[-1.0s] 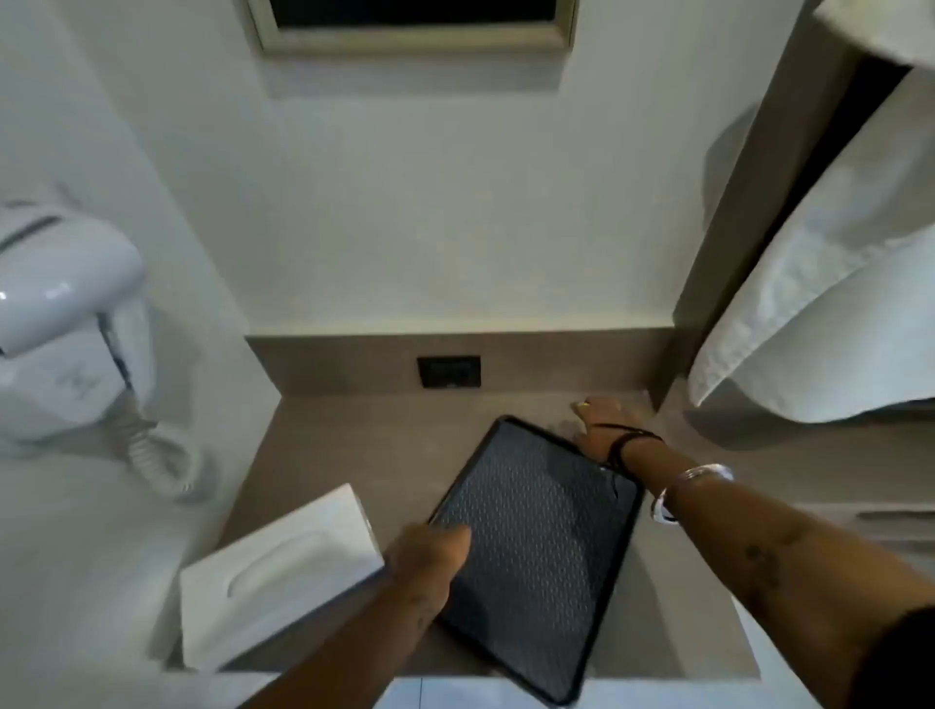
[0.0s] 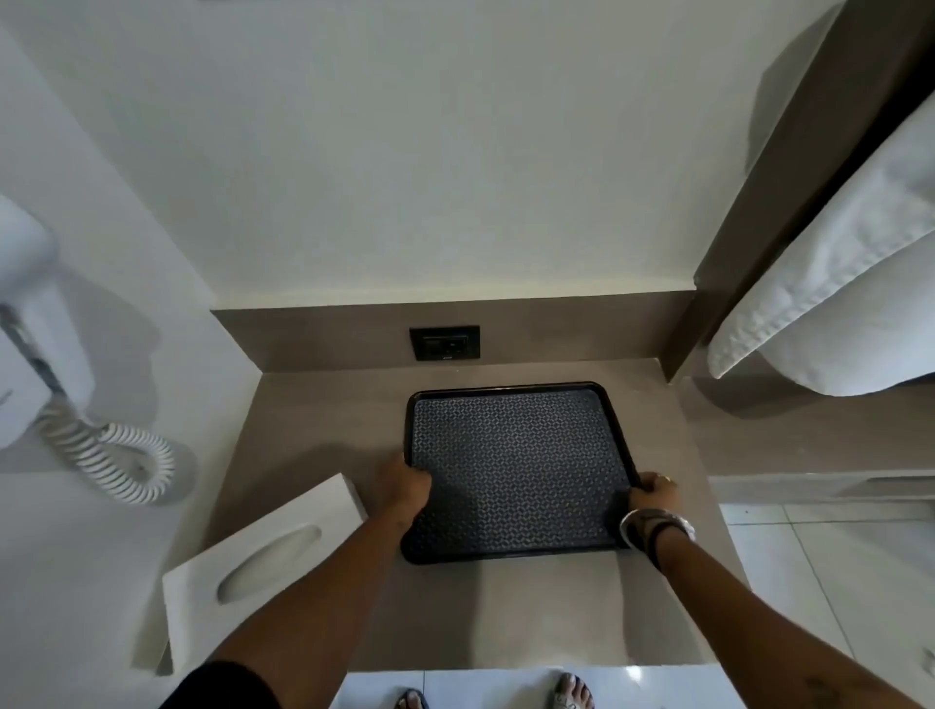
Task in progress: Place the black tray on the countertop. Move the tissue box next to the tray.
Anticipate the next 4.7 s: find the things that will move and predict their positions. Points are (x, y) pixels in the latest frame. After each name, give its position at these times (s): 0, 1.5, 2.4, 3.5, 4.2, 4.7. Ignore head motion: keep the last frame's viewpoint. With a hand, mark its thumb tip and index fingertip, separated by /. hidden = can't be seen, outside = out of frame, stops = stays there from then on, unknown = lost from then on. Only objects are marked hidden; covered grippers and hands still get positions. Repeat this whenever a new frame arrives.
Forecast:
black textured tray: (519, 468) (499, 436) stops
white tissue box: (267, 570) (267, 570) (267, 570) (265, 448) (251, 443) (255, 423)
left hand: (419, 476)/(432, 479) (471, 539)/(448, 500) (317, 606)/(298, 486) (305, 476)/(233, 443) (304, 484)/(257, 436) (303, 458)/(257, 417)
right hand: (634, 499)/(629, 491) (511, 516)/(538, 474) (414, 619)/(435, 551) (399, 616)/(419, 549) stops

